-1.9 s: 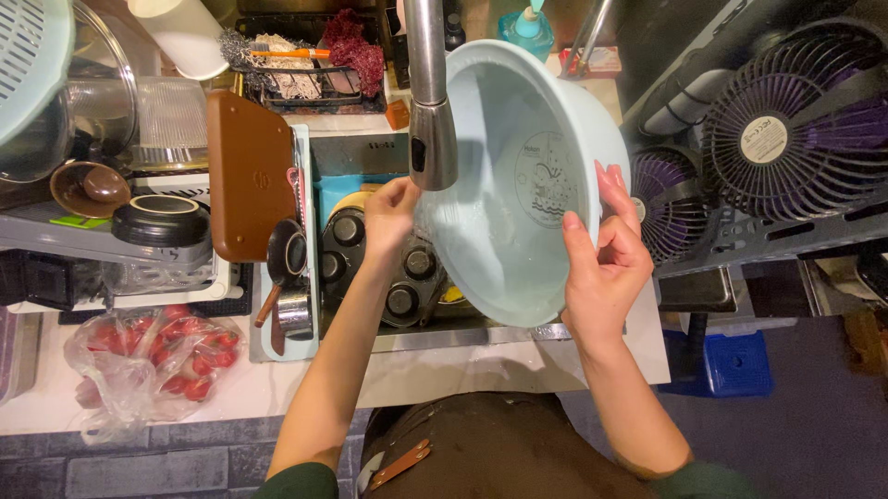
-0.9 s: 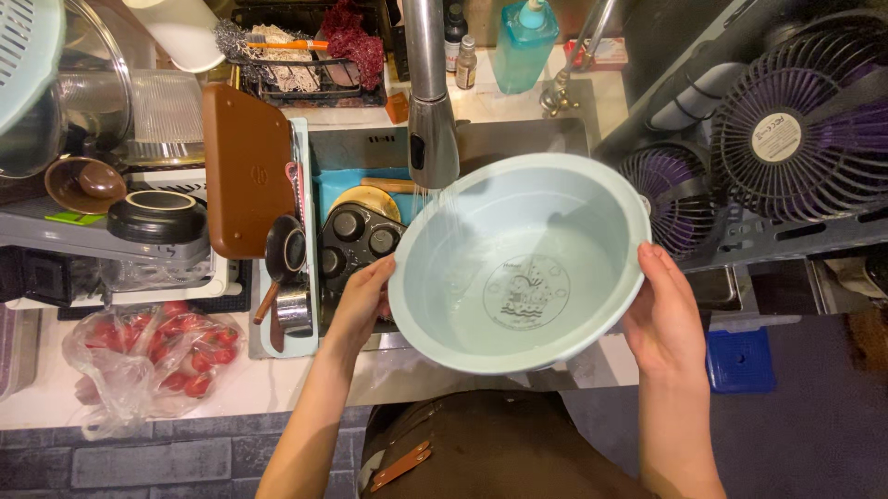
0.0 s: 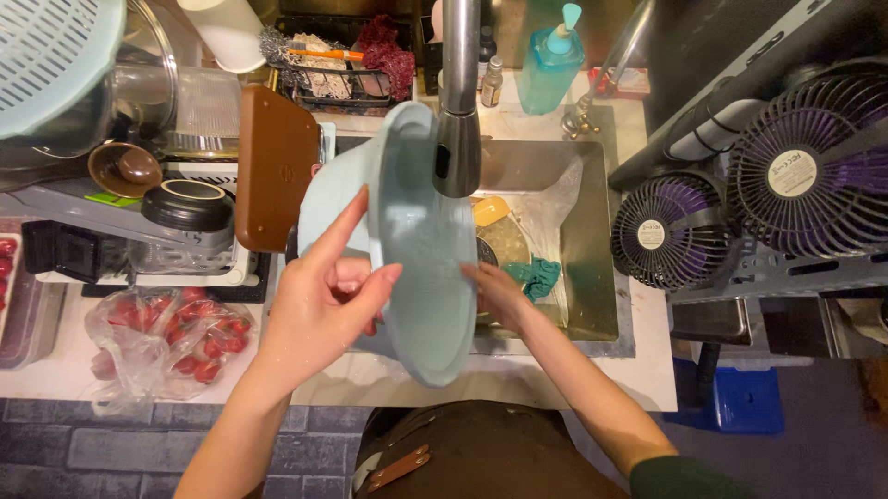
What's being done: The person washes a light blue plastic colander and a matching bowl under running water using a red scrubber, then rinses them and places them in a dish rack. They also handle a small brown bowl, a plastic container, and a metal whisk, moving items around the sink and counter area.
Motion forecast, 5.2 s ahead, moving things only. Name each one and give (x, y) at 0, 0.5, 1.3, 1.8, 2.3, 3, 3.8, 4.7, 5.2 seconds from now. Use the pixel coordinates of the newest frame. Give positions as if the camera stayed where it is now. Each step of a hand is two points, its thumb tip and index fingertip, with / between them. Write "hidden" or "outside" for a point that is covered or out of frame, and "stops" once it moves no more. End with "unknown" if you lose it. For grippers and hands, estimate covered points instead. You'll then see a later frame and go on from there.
light blue plastic basin: (395, 238) (434, 179) (594, 178) (529, 210) (530, 230) (450, 298) (427, 165) (509, 277) (413, 234)
left hand: (391, 276)/(364, 190) (339, 248)/(319, 204) (457, 193)/(469, 194) (444, 226)/(446, 209) (430, 256)/(447, 255) (352, 245)/(363, 225) (334, 250)/(314, 217) (393, 293)/(408, 295) (369, 294)/(355, 230)
right hand: (466, 265)/(454, 266) (520, 182)/(530, 175) (621, 275)/(634, 285) (586, 260)/(605, 283) (606, 239)/(618, 248) (552, 304)/(536, 304) (517, 175)/(525, 155) (611, 196)/(576, 205) (482, 252)/(475, 244)

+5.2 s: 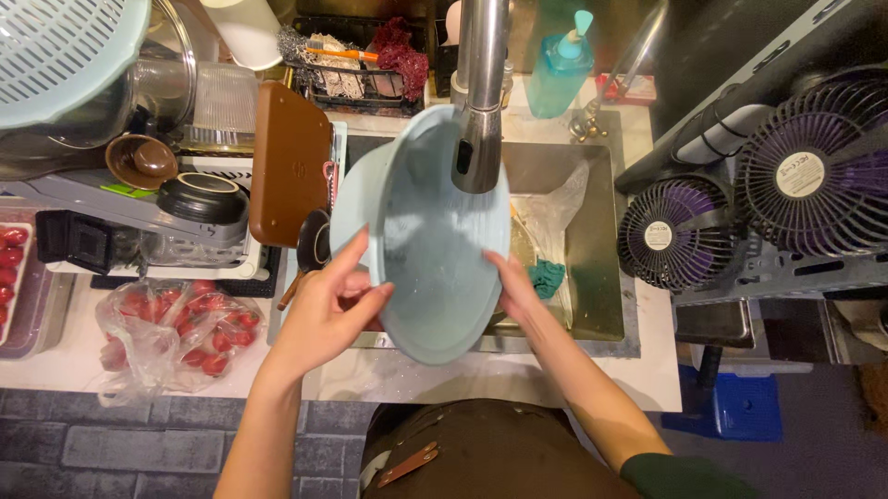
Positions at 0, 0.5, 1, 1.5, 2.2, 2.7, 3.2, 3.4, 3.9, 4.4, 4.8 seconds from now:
light blue plastic basin: (423, 233) (490, 251) (505, 216) (604, 188) (524, 266) (423, 245) (454, 216) (395, 214) (357, 179) (397, 212) (485, 206)
left hand: (382, 289)/(369, 225) (391, 271)/(399, 254) (416, 262)/(406, 231) (475, 221)/(475, 209) (420, 264)/(431, 263) (399, 288)/(374, 232) (365, 251)/(355, 248) (373, 256)/(371, 255) (363, 289)/(361, 299) (413, 262)/(417, 257) (489, 251)/(497, 236)
right hand: (489, 253)/(482, 245) (573, 241)/(570, 227) (581, 249)/(594, 209) (619, 295)/(608, 259) (630, 254)/(619, 222) (480, 281)/(478, 271) (529, 211)/(533, 194) (493, 219)/(499, 205) (462, 228)/(457, 216) (482, 224)/(459, 224) (560, 214)/(537, 205)

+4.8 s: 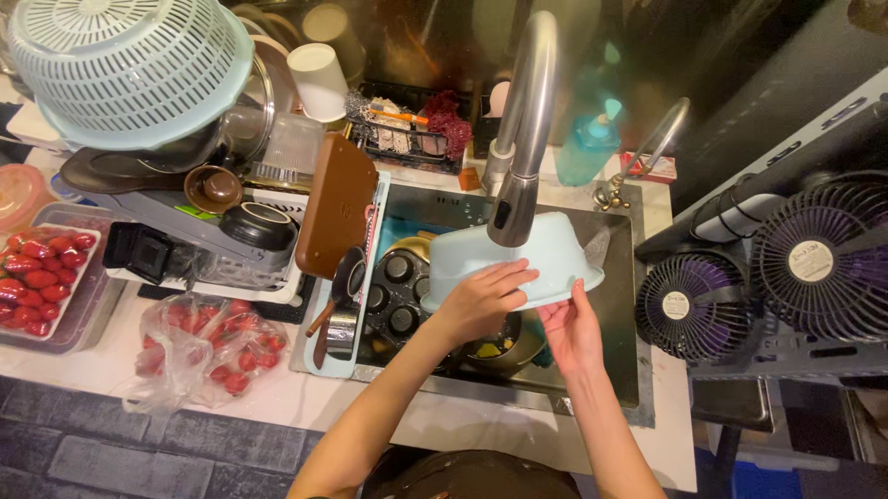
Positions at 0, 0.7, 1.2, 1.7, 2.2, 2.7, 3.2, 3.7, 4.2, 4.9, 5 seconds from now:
light blue plastic basin: (511, 263) (543, 292) (477, 293) (426, 365) (402, 358) (382, 336) (357, 304) (124, 21) (152, 40) (151, 50) (151, 50)
left hand: (512, 307)/(521, 293) (481, 235)/(483, 214) (410, 337)/(424, 277) (333, 372)/(371, 345) (332, 355)/(377, 339) (338, 337)/(384, 332) (276, 335)/(299, 329) (68, 41)/outside (113, 120)/(125, 34) (476, 349)/(479, 350) (476, 354)/(477, 345)
right hand: (581, 279)/(559, 268) (637, 311)/(608, 290) (564, 311)/(541, 302) (594, 304)/(570, 328) (558, 148)/(524, 148) (577, 149)/(550, 148) (596, 265)/(601, 256) (565, 337)/(572, 324) (541, 341)/(542, 327) (535, 332)/(530, 322) (541, 334)/(538, 324)

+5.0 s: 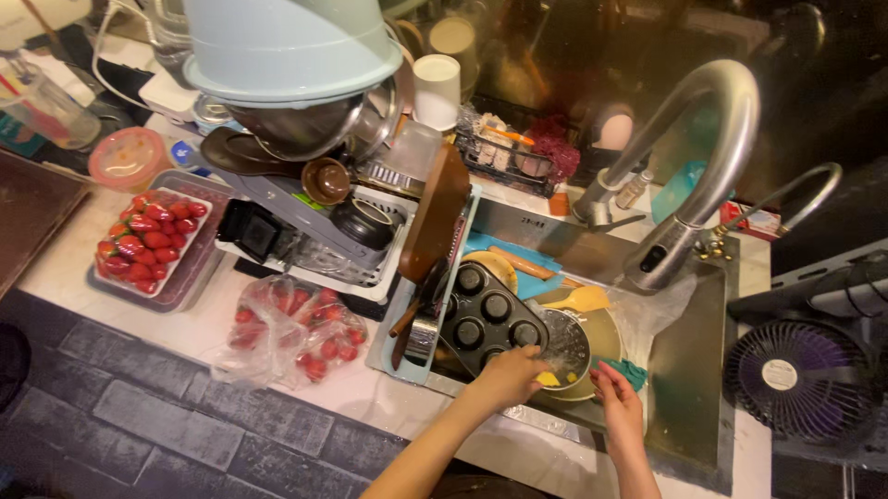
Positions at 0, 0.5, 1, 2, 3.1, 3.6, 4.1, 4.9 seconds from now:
shallow brown bowl with black outside: (364, 223) (364, 223) (364, 223) (364, 223) (455, 245) (459, 271) (457, 262) (394, 274)
small brown ceramic cup: (326, 180) (326, 180) (326, 180) (326, 180) (356, 188) (359, 193) (361, 204) (253, 197)
left hand: (537, 380)/(539, 371) (486, 452)/(510, 443) (535, 437)/(520, 430) (331, 475)/(340, 446) (408, 186)/(408, 184) (383, 182)/(388, 158) (403, 194)/(397, 190) (227, 202)/(239, 180)
right hand: (602, 371)/(597, 359) (577, 373)/(572, 362) (548, 383)/(545, 367) (414, 259)/(427, 227) (517, 267)/(505, 262) (517, 295)/(503, 288) (512, 284)/(500, 281) (465, 285)/(452, 284)

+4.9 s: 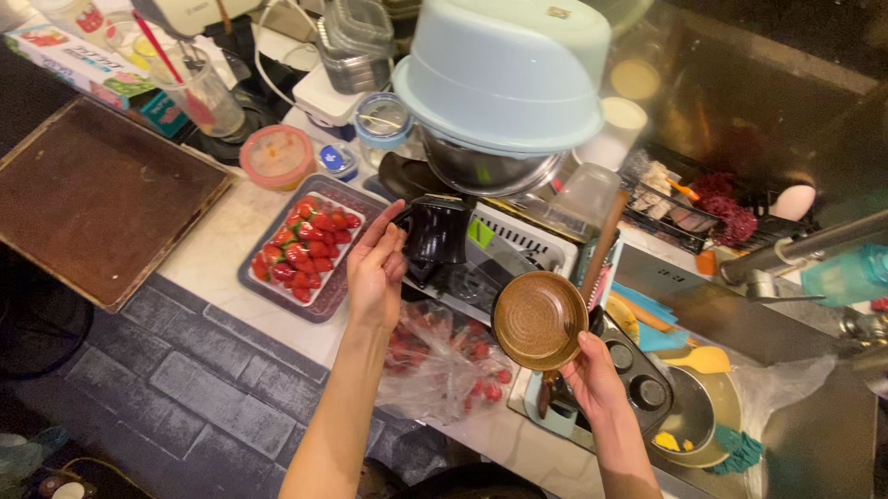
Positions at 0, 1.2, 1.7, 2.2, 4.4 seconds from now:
shallow brown bowl with black outside: (540, 320) outside hidden hidden hidden
small brown ceramic cup: (427, 229) outside outside outside hidden
left hand: (389, 226)/(397, 203) outside outside outside unknown
right hand: (583, 331)/(562, 326) outside unknown

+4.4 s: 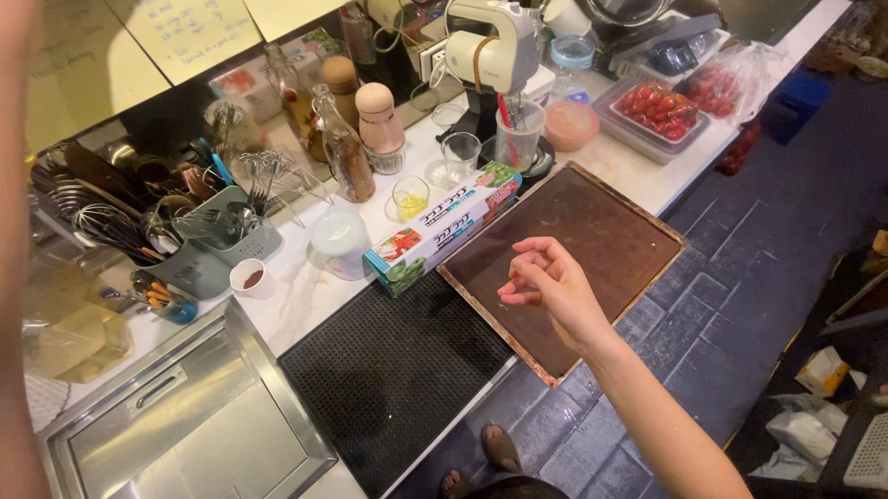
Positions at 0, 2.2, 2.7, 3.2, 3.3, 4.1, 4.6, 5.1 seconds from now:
dark-rimmed beige plate: hidden (615, 22) hidden hidden hidden (572, 97) (674, 44) (848, 184)
right hand: (519, 260)/(517, 249) (521, 158)/(509, 121) (591, 267)/(585, 232) (752, 361)/(743, 343) (757, 365)/(750, 352) (750, 182)/(742, 168) (787, 143)/(777, 133) outside

